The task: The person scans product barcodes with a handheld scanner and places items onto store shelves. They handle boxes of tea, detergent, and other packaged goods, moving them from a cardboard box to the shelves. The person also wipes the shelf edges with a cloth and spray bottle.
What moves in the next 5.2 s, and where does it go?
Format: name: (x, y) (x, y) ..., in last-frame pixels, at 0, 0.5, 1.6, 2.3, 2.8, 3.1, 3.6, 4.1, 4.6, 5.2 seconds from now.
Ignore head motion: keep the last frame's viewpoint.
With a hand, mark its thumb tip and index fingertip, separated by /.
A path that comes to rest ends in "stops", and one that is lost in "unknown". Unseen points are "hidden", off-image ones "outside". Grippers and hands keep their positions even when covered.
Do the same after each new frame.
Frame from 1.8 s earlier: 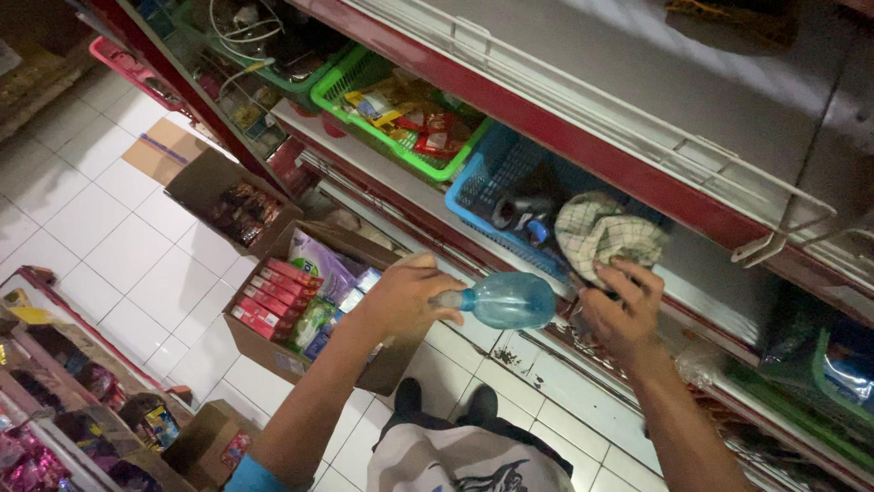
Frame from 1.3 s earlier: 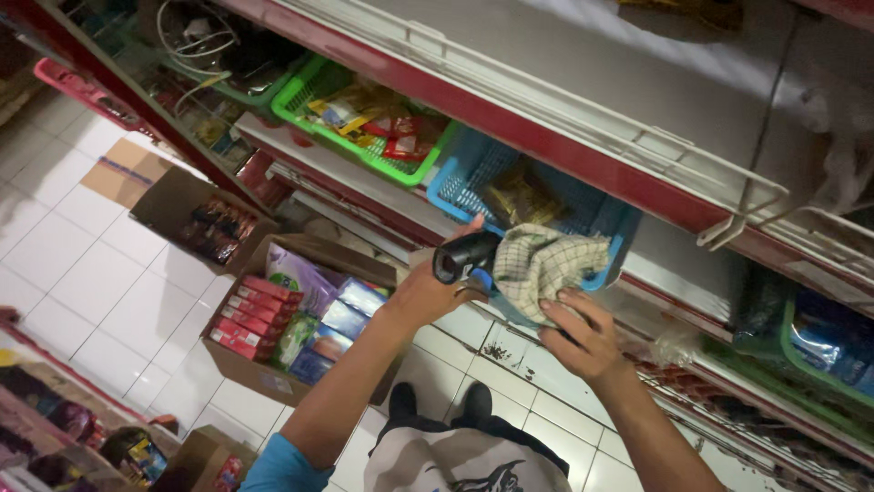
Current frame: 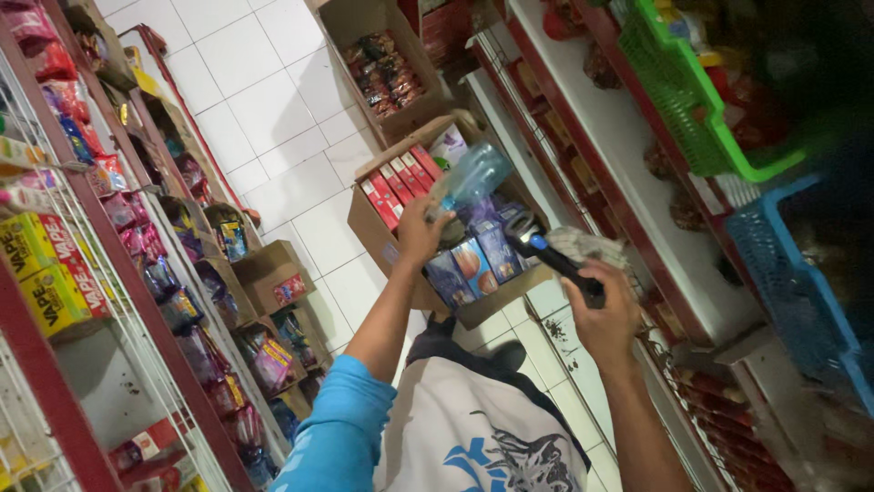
checkered cloth: (584, 250) (484, 158) (460, 140) (450, 116) (450, 116) (450, 116) (450, 116) (457, 126) (441, 104) (435, 176)
black barcode scanner: (546, 251) (460, 171) (419, 122) (422, 98) stops
blue tea box: (497, 251) (497, 251) (497, 251) (497, 251) (497, 251) (493, 230) (489, 226) (389, 193) (414, 190) (436, 184)
left hand: (453, 215)/(435, 204) (443, 236)/(438, 216) (418, 206)/(418, 191) (398, 205)/(406, 186) (449, 224)/(452, 197) (463, 244)/(471, 205) (452, 227)/(460, 186) (387, 166)/(390, 165) (401, 165)/(409, 167) (434, 185)/(436, 170)
right hand: (566, 283)/(586, 272) (493, 202)/(509, 179) (436, 189)/(447, 151) (440, 211)/(451, 189) (471, 245)/(492, 224) (481, 239)/(515, 219) (481, 233)/(516, 214) (456, 179)/(468, 146) (449, 168)/(455, 164) (446, 169)/(481, 148)

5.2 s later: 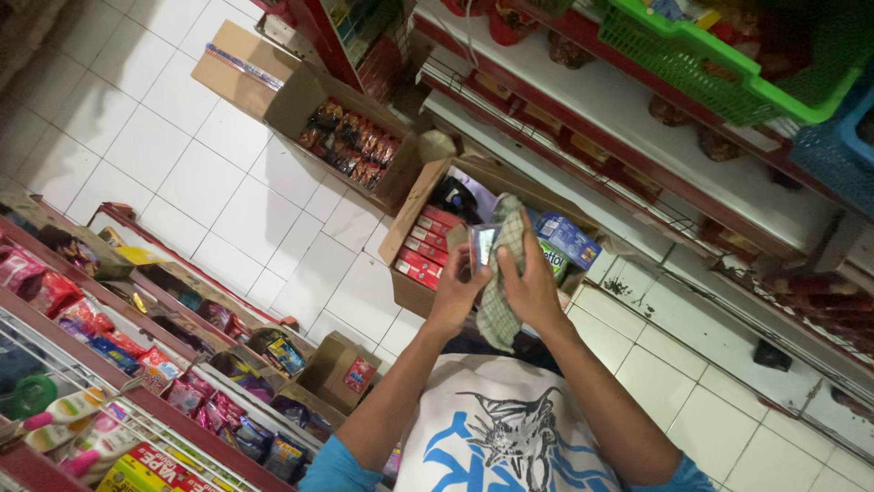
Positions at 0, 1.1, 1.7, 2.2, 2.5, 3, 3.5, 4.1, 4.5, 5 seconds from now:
checkered cloth: (503, 273) (509, 247) (494, 280) (513, 255) (531, 263) stops
black barcode scanner: (457, 200) (457, 200) (457, 200) (457, 200) (442, 211) (461, 245) (510, 278) (508, 302) (506, 303) (554, 265)
blue tea box: (481, 251) (479, 269) (436, 230) (424, 260) (428, 265) (414, 264) (451, 264) (450, 282) (457, 282) (460, 262)
left hand: (492, 267)/(483, 247) (485, 285)/(476, 246) (405, 232)/(427, 220) (418, 259)/(415, 251) (424, 265)/(416, 250) (423, 271)/(404, 240) (457, 291)/(438, 242) (454, 297)/(453, 254) (435, 296)/(461, 255) (478, 291)/(448, 234)
right hand: (503, 254)/(524, 214) (523, 281)/(520, 260) (511, 275)/(510, 261) (491, 259)/(499, 241) (466, 255)/(464, 227) (512, 296)/(498, 256) (504, 303)/(502, 277) (520, 331)/(518, 298) (519, 333)/(518, 303) (534, 289)/(537, 261)

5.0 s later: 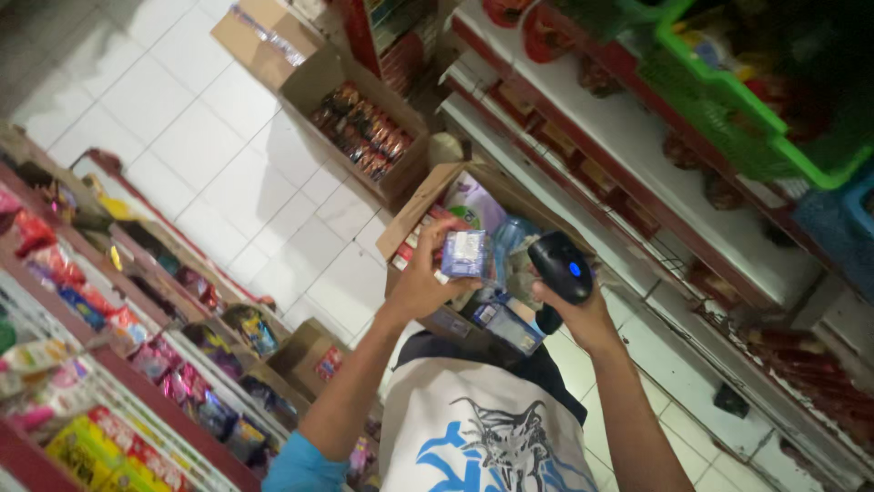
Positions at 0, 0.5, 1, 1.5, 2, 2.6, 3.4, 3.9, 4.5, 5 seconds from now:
black barcode scanner: (560, 269) (679, 301) (833, 423) outside outside outside outside outside outside outside
blue tea box: (464, 254) (639, 263) outside outside outside outside outside stops
left hand: (478, 287)/(456, 226) (563, 264)/(556, 212) (745, 316)/(748, 280) outside outside outside outside outside outside outside
right hand: (532, 293)/(539, 266) (630, 306)/(642, 279) (763, 401)/(805, 382) outside outside outside outside outside outside outside

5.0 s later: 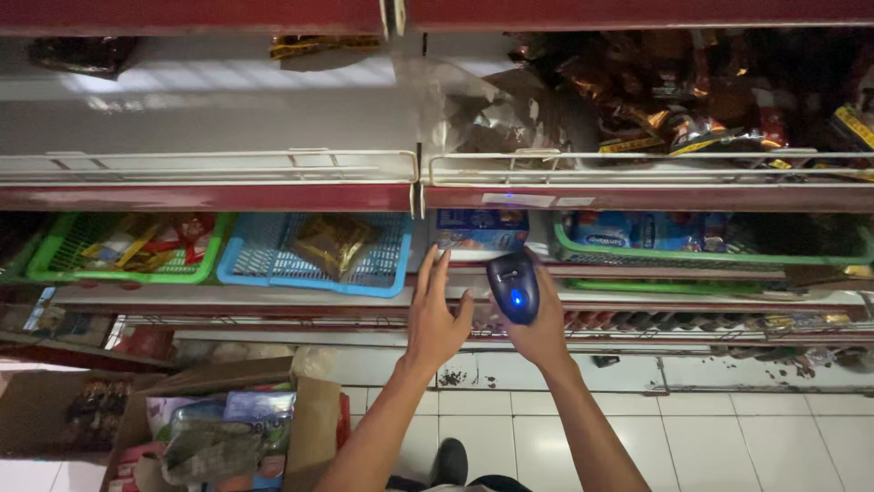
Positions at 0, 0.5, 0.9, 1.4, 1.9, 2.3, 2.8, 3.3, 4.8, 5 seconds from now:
black barcode scanner: (513, 287) (503, 301) (380, 359) (321, 399) (288, 414) (279, 419) (261, 446) (250, 448) (259, 451) (257, 455)
blue tea box: outside outside outside (248, 473) (191, 488) (161, 471) (144, 467) (146, 462) outside outside
left hand: (469, 295)/(446, 252) (429, 331)/(429, 311) (334, 417)/(338, 412) (257, 459)/(229, 461) (231, 477)/(198, 458) (214, 470)/(183, 431) (210, 462)/(173, 429) (209, 462)/(173, 428) (178, 491)/(196, 477) (177, 487)/(198, 471)
right hand: (491, 297)/(521, 252) (474, 309)/(476, 301) (371, 383)/(372, 376) (313, 424)/(319, 415) (279, 440)/(282, 423) (261, 451)/(267, 427) (250, 486)/(265, 468) (236, 485)/(254, 462) (282, 464)/(255, 431) (280, 472)/(259, 437)

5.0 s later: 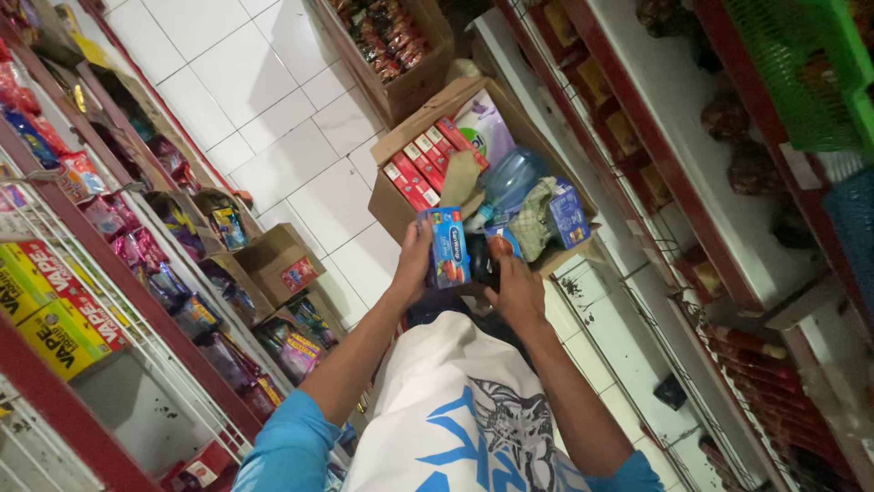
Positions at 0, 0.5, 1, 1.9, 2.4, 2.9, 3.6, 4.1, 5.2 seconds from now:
checkered cloth: (534, 216) (537, 206) (542, 227) (614, 283) (599, 277) (570, 252) (590, 266) (607, 277) (607, 277)
black barcode scanner: (481, 260) (521, 286) stops
blue tea box: (445, 246) (469, 244) (506, 274) (577, 264) (542, 274) (505, 210) (606, 267) (759, 394) outside
left hand: (424, 221)/(437, 221) (446, 219)/(462, 215) (502, 236)/(514, 226) (576, 263)/(570, 229) (529, 271)/(532, 231) (488, 215)/(478, 192) (589, 297)/(580, 237) (700, 373)/(773, 382) outside
right hand: (485, 291)/(500, 252) (521, 245)/(525, 225) (528, 263)/(544, 222) (592, 301)/(607, 270) (609, 284)/(607, 267) (573, 260)/(578, 250) (605, 315)/(613, 308) (764, 426)/(792, 407) outside

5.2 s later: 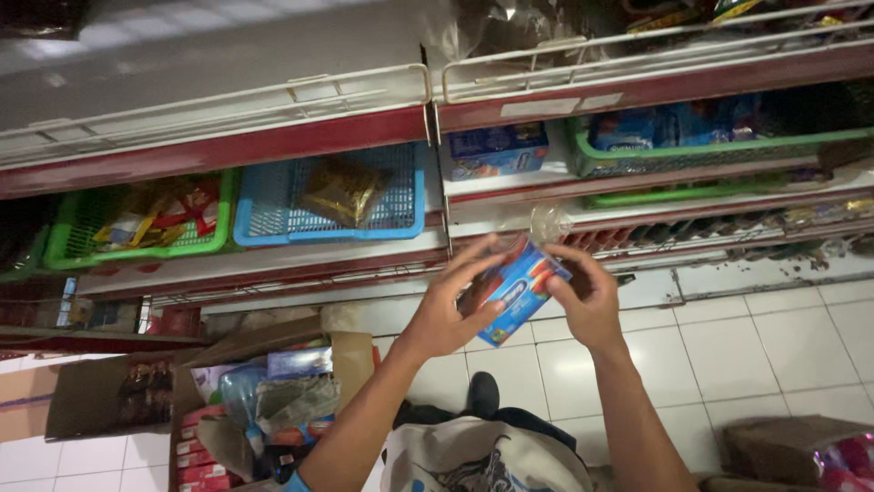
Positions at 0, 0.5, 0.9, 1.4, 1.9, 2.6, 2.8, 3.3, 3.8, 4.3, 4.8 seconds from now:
blue tea box: (513, 291) (516, 201) (520, 182) (512, 157) (518, 143) (558, 85) hidden hidden hidden hidden hidden
blue tea box: (299, 362) (299, 362) (299, 362) (299, 362) (299, 362) (299, 362) (299, 362) (299, 362) (304, 355) (240, 384) (274, 440)
left hand: (500, 307)/(500, 256) (468, 243)/(458, 217) (489, 238)/(481, 212) (496, 228)/(474, 189) (511, 218)/(475, 167) (454, 286)/(445, 265) (423, 350)/(416, 337) (350, 396)/(323, 386) (328, 349)/(297, 342) (268, 376)/(229, 372) (264, 424)/(276, 413)
right hand: (552, 277)/(555, 247) (554, 227)/(562, 207) (554, 212)/(566, 190) (553, 193)/(558, 187) (538, 201)/(559, 161) (478, 255)/(480, 253) (435, 324)/(436, 324) (390, 395)/(390, 383) (372, 391)/(374, 378) (353, 381)/(356, 371) (316, 399)/(314, 391)

